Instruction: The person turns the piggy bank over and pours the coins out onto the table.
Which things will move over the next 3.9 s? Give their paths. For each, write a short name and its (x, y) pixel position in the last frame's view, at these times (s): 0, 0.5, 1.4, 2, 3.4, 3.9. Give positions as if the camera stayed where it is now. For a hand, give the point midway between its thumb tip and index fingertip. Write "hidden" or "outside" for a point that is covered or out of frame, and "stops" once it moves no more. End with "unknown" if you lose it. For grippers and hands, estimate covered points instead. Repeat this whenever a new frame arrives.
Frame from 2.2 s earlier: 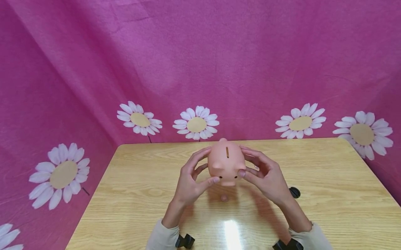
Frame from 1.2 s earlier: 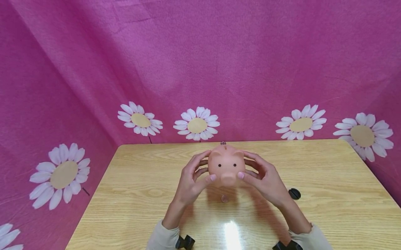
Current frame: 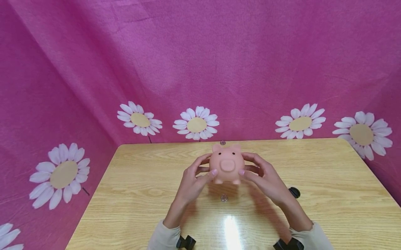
pink piggy bank: (227, 165) (226, 166) (226, 162) (226, 165) (233, 173) (233, 174)
left hand: (217, 160) (216, 160) (217, 159) (217, 160) (225, 167) (225, 168)
right hand: (240, 161) (240, 162) (239, 162) (238, 162) (242, 169) (242, 171)

